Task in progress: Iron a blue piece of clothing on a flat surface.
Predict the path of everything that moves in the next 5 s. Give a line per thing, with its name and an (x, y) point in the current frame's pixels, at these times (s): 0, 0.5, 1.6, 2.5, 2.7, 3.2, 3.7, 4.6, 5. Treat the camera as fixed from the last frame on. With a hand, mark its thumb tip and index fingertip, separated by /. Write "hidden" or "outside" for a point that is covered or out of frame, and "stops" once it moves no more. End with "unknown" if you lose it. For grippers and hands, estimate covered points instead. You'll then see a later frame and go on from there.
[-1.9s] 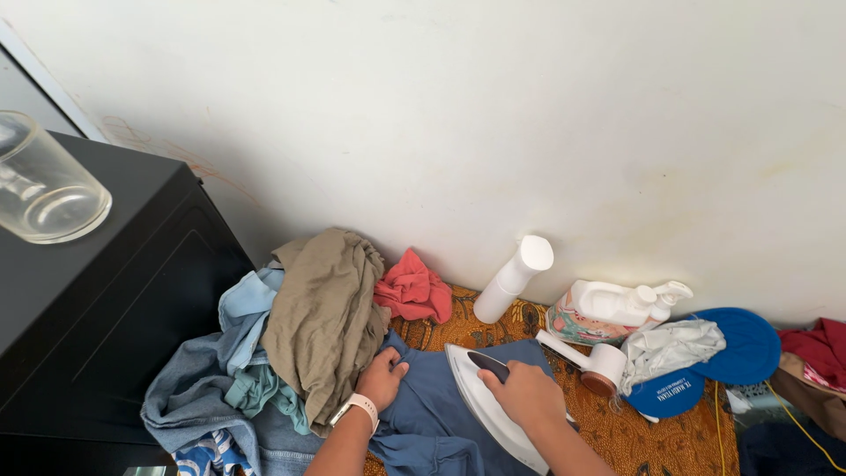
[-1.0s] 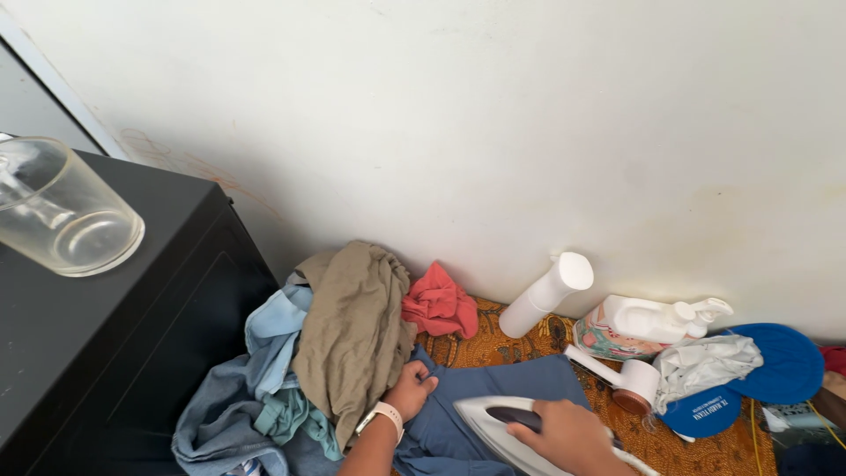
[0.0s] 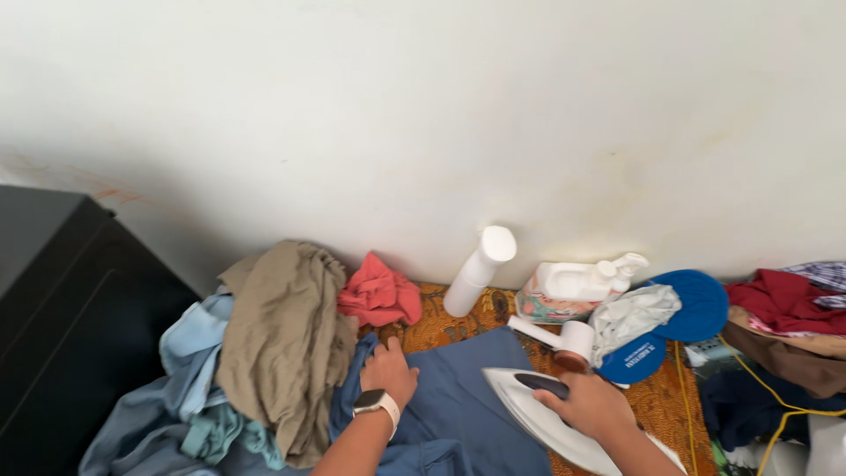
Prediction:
white electric iron: (562, 420) (589, 430) (668, 472) (668, 472) (668, 472) (668, 472) (668, 472) (668, 472) (652, 429)
blue short-sleeved garment: (449, 410) (472, 414) (460, 403) (471, 424) (500, 469) outside outside (477, 425) (496, 428)
left hand: (417, 371)/(393, 347) (461, 362)/(443, 345) (484, 304)/(475, 303) (450, 281)/(446, 282) (419, 341)/(416, 331) unknown
right hand: (535, 396)/(558, 393) (566, 406)/(592, 412) (511, 438)/(507, 423) (573, 421)/(558, 401) (618, 399)/(607, 393) outside outside (586, 386)/(602, 366) (619, 410)/(628, 390)

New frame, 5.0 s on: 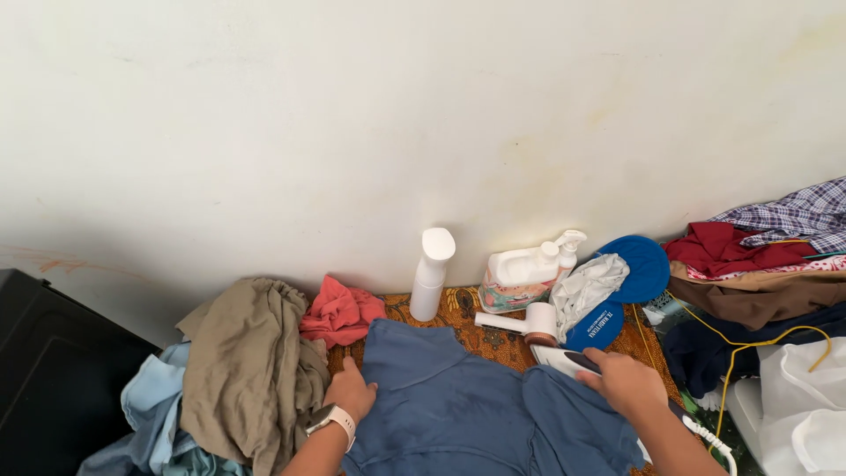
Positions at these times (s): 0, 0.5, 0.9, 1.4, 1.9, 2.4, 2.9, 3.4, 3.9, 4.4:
white electric iron: (598, 383) (614, 438) (509, 465) (503, 467) (511, 442) (508, 425) (493, 415) (475, 397) (468, 397) (487, 423)
blue short-sleeved garment: (469, 416) (455, 441) (466, 431) (483, 425) (477, 425) (464, 420) (460, 413) (444, 410) (440, 415) (450, 410)
left hand: (374, 385)/(349, 365) (377, 375)/(377, 345) (463, 378)/(475, 364) (532, 412)/(543, 385) (541, 389)/(554, 376) (468, 368)/(463, 358) (462, 355)/(458, 349) (455, 344)/(453, 345) (450, 348)/(456, 344) (376, 385)/(356, 362)
right hand: (578, 375)/(585, 355) (573, 397)/(578, 363) (506, 455)/(527, 450) outside/(488, 449) (515, 448)/(535, 410) (514, 435)/(529, 396) (503, 428)/(511, 390) (483, 404)/(492, 366) (483, 397)/(488, 360) (504, 428)/(510, 386)

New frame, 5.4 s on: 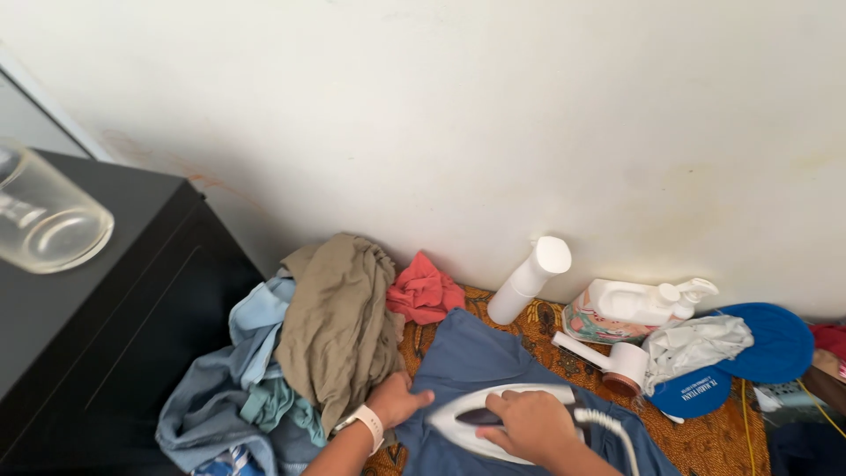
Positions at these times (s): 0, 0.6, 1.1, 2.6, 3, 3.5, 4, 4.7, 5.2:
white electric iron: (502, 420) (533, 445) (512, 455) (545, 474) (500, 453) (524, 441) (543, 433) (499, 411) (485, 420)
blue short-sleeved garment: (489, 383) (480, 425) (485, 408) (508, 419) (495, 405) (482, 407) (485, 402) (473, 377) (471, 376)
left hand: (427, 390)/(407, 378) (404, 409)/(388, 397) (394, 414)/(382, 399) (428, 461)/(433, 456) (388, 455)/(395, 451) (420, 394)/(408, 371) (422, 365)/(417, 362) (404, 350)/(394, 338) (398, 396)/(387, 379)
right hand: (479, 436)/(495, 408) (509, 432)/(530, 411) (482, 460)/(499, 427) (519, 461)/(546, 447) (474, 442)/(501, 426) (499, 424)/(525, 408) (520, 413)/(549, 405) (474, 406)/(496, 388) (468, 443)/(481, 408)

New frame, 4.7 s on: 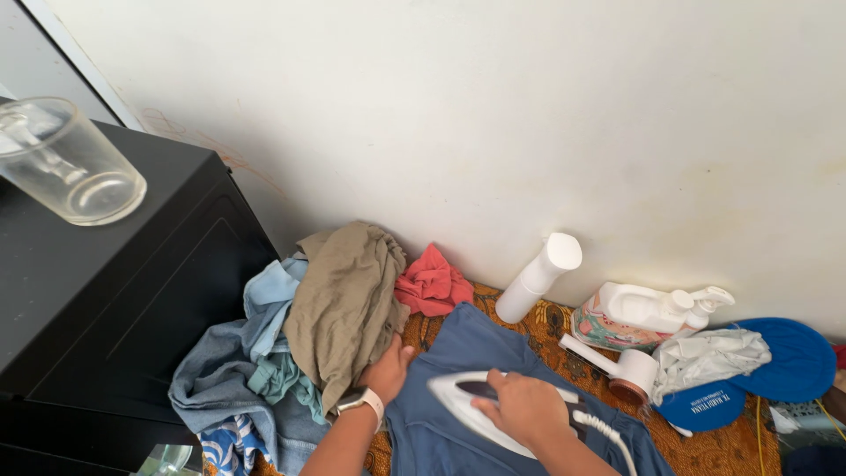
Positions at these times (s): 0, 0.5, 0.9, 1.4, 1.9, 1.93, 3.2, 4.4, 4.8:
white electric iron: (500, 410) (485, 420) (489, 433) (541, 443) (533, 422) (543, 419) outside outside outside
blue short-sleeved garment: (476, 377) (474, 377) (483, 386) (478, 389) (471, 395) (470, 402) (550, 458) (556, 474) (589, 412)
left hand: (409, 346)/(400, 334) (400, 391)/(391, 375) (395, 388)/(386, 379) (395, 393)/(386, 384) (395, 395)/(389, 389) (396, 395)/(389, 390) (486, 399)/(472, 381) (453, 350)/(441, 358) (473, 271)/(463, 275)
right hand: (475, 404)/(498, 388) (467, 440)/(483, 406) (464, 415)/(488, 397) (512, 433)/(527, 405) (508, 416)/(522, 388) (513, 413)/(530, 389) outside outside/(749, 472) (841, 362)/outside

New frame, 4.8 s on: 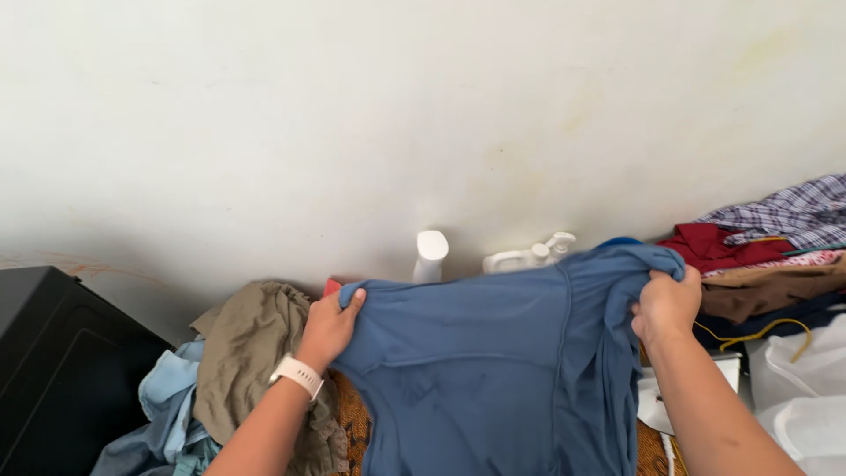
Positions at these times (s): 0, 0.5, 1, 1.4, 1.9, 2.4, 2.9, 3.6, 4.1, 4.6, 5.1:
white electric iron: (668, 397) (668, 397) (668, 397) (668, 397) (668, 397) (686, 394) (535, 413) (401, 418) (392, 410) (412, 435) (421, 463)
blue short-sleeved garment: (496, 377) (476, 391) (476, 404) (474, 415) (470, 415) (478, 414) (464, 411) (463, 358) (467, 354) (452, 363) (443, 374)
left hand: (362, 290)/(359, 295) (378, 365)/(346, 343) outside (369, 469)/outside (343, 471)/(334, 467) (393, 434)/(375, 422) (386, 425)/(376, 418) (379, 437)/(373, 435) (375, 437)/(364, 438) (363, 459)/(352, 462) outside
right hand: (654, 265)/(662, 255) (554, 342)/(593, 320) (563, 432)/(581, 410) (568, 438)/(581, 400) (608, 435)/(621, 452) (679, 412)/(690, 412) (553, 389)/(564, 372) (396, 390)/(413, 373) (391, 382)/(411, 366) (414, 422)/(422, 396) (440, 454)/(435, 423)

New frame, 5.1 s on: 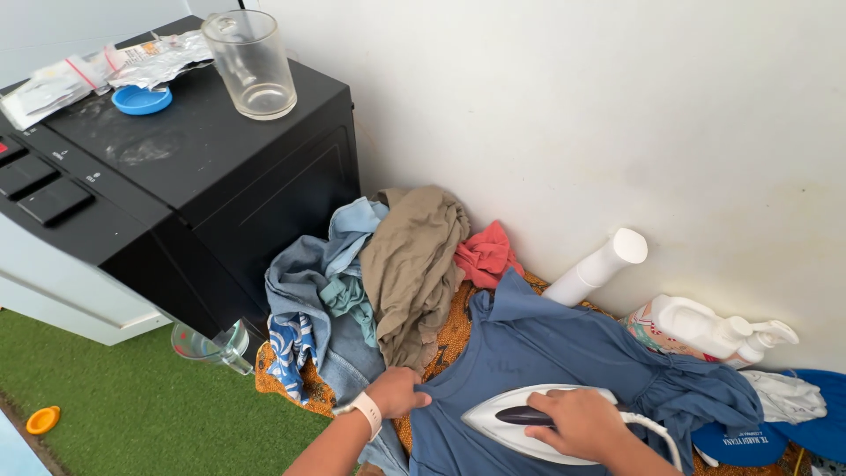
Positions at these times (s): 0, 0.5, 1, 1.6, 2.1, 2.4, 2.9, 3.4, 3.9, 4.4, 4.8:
white electric iron: (542, 422) (555, 445) (548, 468) (553, 435) (538, 398) (534, 389) (477, 401) (526, 410) (602, 442) outside outside
blue short-sleeved garment: (555, 370) (553, 375) (566, 392) (574, 373) (584, 362) (590, 371) (553, 368) (552, 367) (526, 409) (549, 421) (544, 430)
left hand: (427, 401)/(417, 384) (413, 394)/(405, 382) (414, 396)/(409, 383) (417, 398)/(410, 387) (411, 398)/(404, 375) (418, 393)/(403, 389) (409, 391)/(397, 378) (408, 394)/(400, 380) (447, 399)/(430, 381) (465, 385)/(450, 376) (475, 384)/(454, 368)
right hand: (527, 430)/(532, 404) (541, 451)/(549, 424) (528, 456)/(540, 427) (537, 398)/(559, 390) (521, 363)/(543, 357) (525, 354)/(546, 350) (458, 400)/(476, 380) (512, 387)/(534, 383) (632, 446)/(642, 427) outside outside

